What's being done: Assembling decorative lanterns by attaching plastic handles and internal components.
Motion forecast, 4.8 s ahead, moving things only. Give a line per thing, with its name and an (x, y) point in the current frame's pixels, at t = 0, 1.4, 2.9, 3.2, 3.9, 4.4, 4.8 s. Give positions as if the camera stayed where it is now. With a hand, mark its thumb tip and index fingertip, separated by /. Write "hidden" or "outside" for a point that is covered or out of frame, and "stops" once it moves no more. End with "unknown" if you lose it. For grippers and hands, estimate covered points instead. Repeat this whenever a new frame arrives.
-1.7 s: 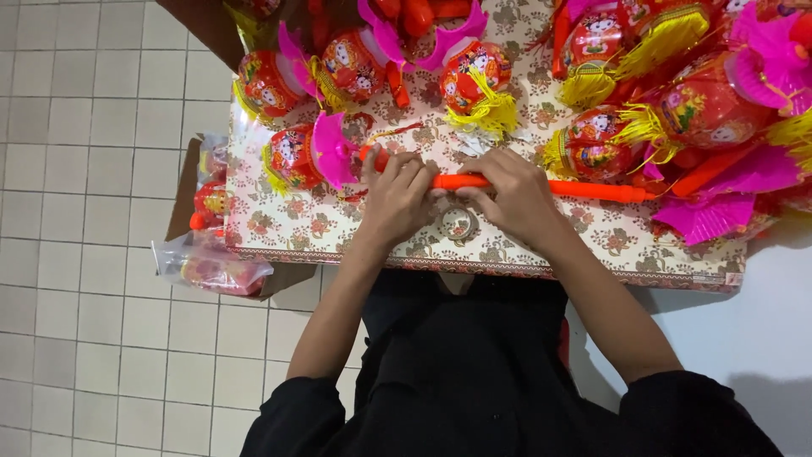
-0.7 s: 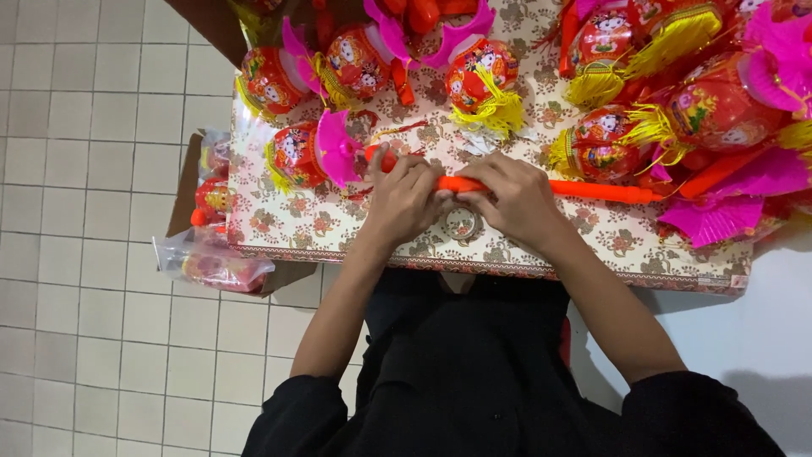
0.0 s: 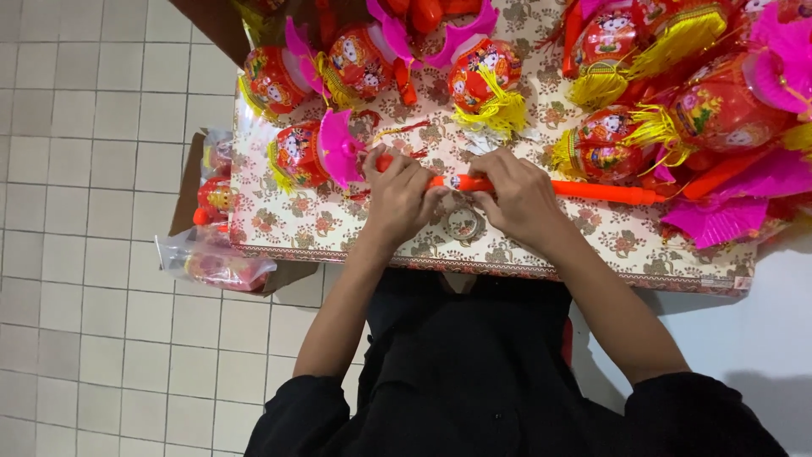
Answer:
orange plastic handle tube: (480, 184) (507, 220) (443, 188) (463, 184) (463, 151) (461, 159) (459, 163)
pair of blue and white batteries: (454, 182) (472, 222) stops
left hand: (449, 189)/(433, 179) (434, 183)/(421, 180) (447, 190)/(439, 173) (449, 184)/(441, 171) (437, 171)/(423, 155) (437, 173)/(423, 154) (444, 174)/(429, 159)
right hand: (470, 196)/(471, 171) (502, 230)/(496, 217) (445, 186)/(446, 180) (453, 183)/(449, 164) (489, 140)/(484, 129) (496, 132)/(506, 152) (485, 142)/(484, 156)

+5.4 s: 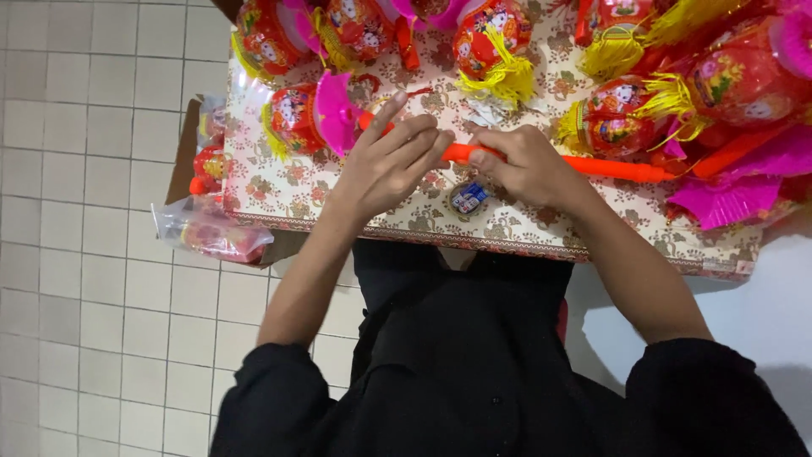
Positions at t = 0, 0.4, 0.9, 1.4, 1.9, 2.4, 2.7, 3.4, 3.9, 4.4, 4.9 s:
red lantern with pink roof and yellow tassel: (306, 118) (306, 118) (350, 124) (401, 123) (390, 120) (408, 126) (404, 126) (402, 130) (394, 124) (402, 132) (394, 129)
orange plastic handle tube: (467, 154) (481, 130) (458, 122) (443, 115) (416, 96) stops
crumpled white tissue: (486, 113) hidden hidden hidden (478, 113) (496, 86) (422, 129) (438, 136) (414, 123) (422, 170) (410, 164)
left hand: (458, 157)/(447, 134) (311, 121)/(303, 70) (382, 141)/(341, 92) (373, 125)/(389, 99) (358, 121)/(388, 102) (385, 132)/(378, 106) (390, 134)/(397, 108) (398, 138)/(394, 102) (381, 131)/(377, 110) (380, 135)/(376, 112) (367, 130)/(382, 120)
right hand: (470, 154)/(475, 163) (478, 132)/(470, 132) (474, 122)/(461, 110) (476, 125)/(466, 95) (487, 118)/(485, 109) (522, 98)/(524, 94) (428, 143)/(428, 139) (435, 128)/(429, 126) (411, 176)/(395, 141) (421, 142)/(422, 138) (417, 144)/(416, 139)

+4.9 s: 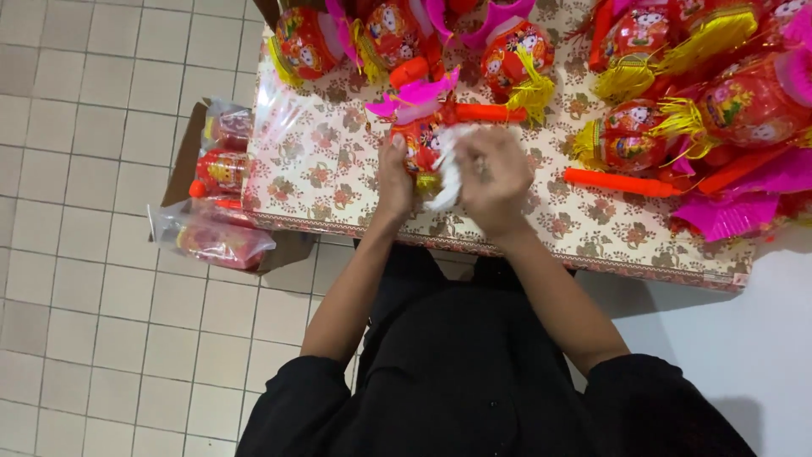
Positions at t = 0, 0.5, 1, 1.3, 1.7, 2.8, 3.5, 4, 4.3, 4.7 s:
red lantern with pink roof and yellow tassel: (420, 136) (416, 133) (417, 129) (418, 135) (394, 147) (392, 151) (388, 157) (414, 168) (412, 173) (422, 177)
crumpled white tissue: (447, 165) (440, 174) (429, 154) (448, 155) (411, 178) (421, 165) (424, 146) (459, 153) (439, 151) (448, 160)
left hand: (400, 133)/(408, 126) (392, 144)/(396, 105) (408, 144)/(415, 113) (404, 137)/(419, 117) (368, 120)/(404, 122) (371, 141)/(386, 124) (359, 141)/(383, 128) (401, 155)/(412, 139) (396, 155)/(410, 140) (407, 156)/(420, 146)
right hand: (456, 146)/(454, 142) (450, 162)/(446, 158) (447, 158)/(436, 143) (468, 144)/(458, 118) (427, 182)/(436, 118) (435, 175)/(422, 169) (433, 156)/(427, 157) (479, 151)/(476, 145) (455, 181)/(440, 180) (471, 172)/(464, 171)

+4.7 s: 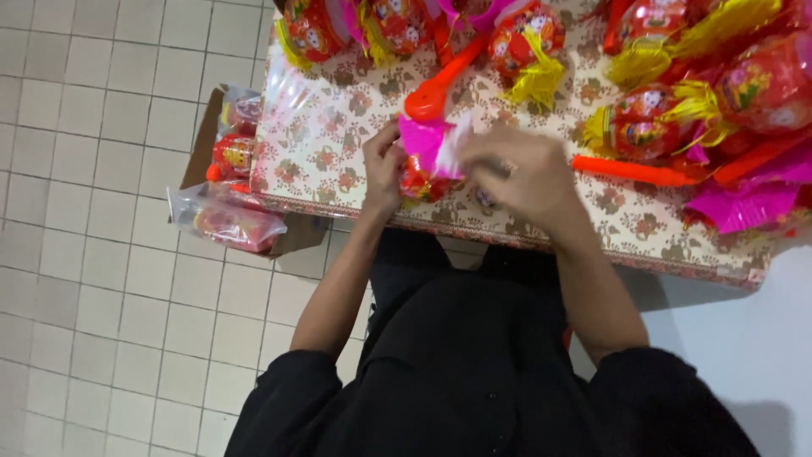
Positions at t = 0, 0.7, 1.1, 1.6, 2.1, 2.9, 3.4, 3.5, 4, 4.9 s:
red lantern with pink roof and yellow tassel: (425, 163) (435, 170) (441, 177) (423, 163) (422, 171) (408, 146) (435, 118) (474, 117) outside outside
orange plastic handle tube: (463, 60) (463, 60) (463, 60) (463, 60) (463, 60) (534, 107) (571, 132) (623, 117) outside outside
crumpled white tissue: (453, 146) (464, 170) (439, 142) (450, 143) (473, 167) (523, 110) stops
left hand: (410, 141)/(424, 132) (426, 147)/(438, 143) (426, 155)/(435, 149) (404, 148)/(422, 134) (397, 162)/(414, 159) (364, 135)/(388, 121) (384, 126)/(394, 70) (445, 129)/(426, 59) outside outside
right hand: (471, 157)/(464, 155) (459, 174)/(452, 157) (432, 154)/(433, 141) (452, 157)/(455, 152) (476, 150)/(482, 146) (485, 140)/(492, 84) (559, 135)/(588, 89) (596, 137)/(617, 102) outside outside

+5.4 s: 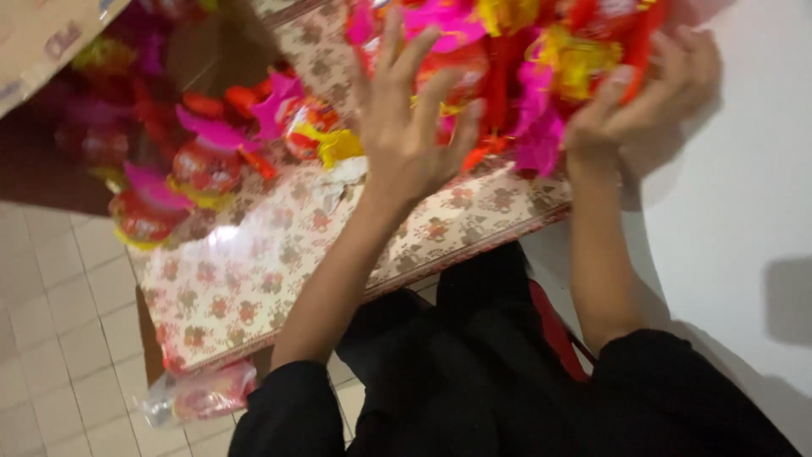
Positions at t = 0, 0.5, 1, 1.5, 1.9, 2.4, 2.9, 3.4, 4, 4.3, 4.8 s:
red lantern with pink roof and yellow tassel: (599, 23) (578, 28) hidden hidden hidden hidden hidden hidden hidden hidden hidden
orange plastic handle tube: (641, 51) (612, 91) hidden hidden hidden hidden hidden hidden hidden hidden hidden
red lantern with pink roof and yellow tassel: (308, 126) (316, 134) (298, 127) (313, 91) (312, 97) (345, 84) (342, 72) (348, 82) (323, 96) (299, 181) (279, 177)
orange plastic handle tube: hidden (261, 104) (256, 125) (250, 148) (237, 201) (282, 202) (318, 163) (289, 154) (222, 212) (167, 261) (192, 244)
orange plastic handle tube: (258, 164) hidden hidden hidden (300, 153) (306, 157) (340, 153) (305, 135) (293, 101) stops
left hand: (478, 86)/(461, 72) (249, 143)/(253, 146) (253, 151)/(259, 149) (237, 132)/(215, 85) (238, 122)/(205, 78) (260, 149)/(272, 125) (297, 143)/(283, 147) (266, 135)/(248, 102) (212, 202)/(233, 194) (172, 257)/(202, 235) (199, 244)/(229, 214)
right hand: (631, 70)/(659, 39) (327, 173)/(319, 145) (305, 163)/(274, 110) (313, 116)/(310, 56) (334, 121)/(323, 58) (379, 83)/(361, 27) (360, 75)/(391, 6) (409, 78)/(378, 28) (358, 59)/(366, 5) (313, 136)/(315, 136) (310, 141)/(292, 119)

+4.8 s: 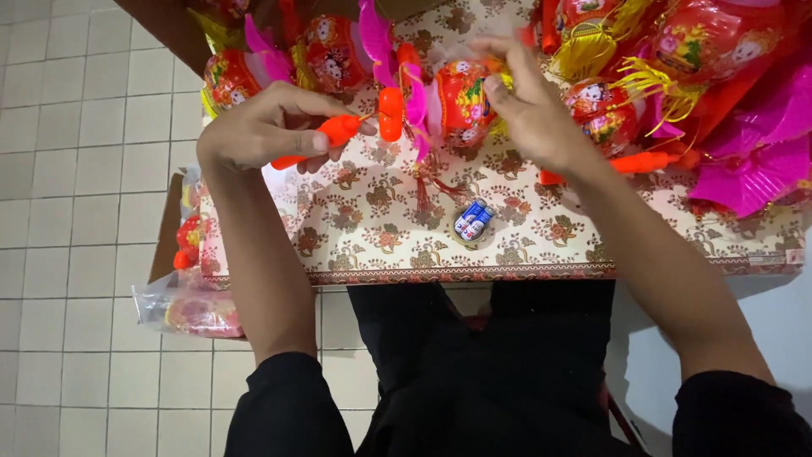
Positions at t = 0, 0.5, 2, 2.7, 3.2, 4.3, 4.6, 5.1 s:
pair of blue and white batteries: (473, 220) (473, 220) (473, 220) (473, 220) (473, 220) (473, 220) (473, 220) (482, 205)
red lantern with pink roof and yellow tassel: (459, 104) (495, 72) stops
orange plastic handle tube: (311, 146) (411, 140) (435, 113) (433, 115) (433, 111) (388, 71) (409, 76) (441, 95)
left hand: (328, 148)/(366, 128) (437, 166)/(403, 153) (443, 117)/(430, 89) (456, 134)/(428, 99) (454, 126)/(433, 100) (397, 77)/(404, 62) (428, 91)/(415, 62) (469, 104)/(449, 75)
right hand: (487, 81)/(472, 49) (444, 141)/(435, 100) (457, 116)/(469, 82) (465, 109)/(473, 80) (458, 97)/(477, 77) (456, 170)/(445, 143) (468, 179)/(470, 158) (489, 196)/(487, 189)

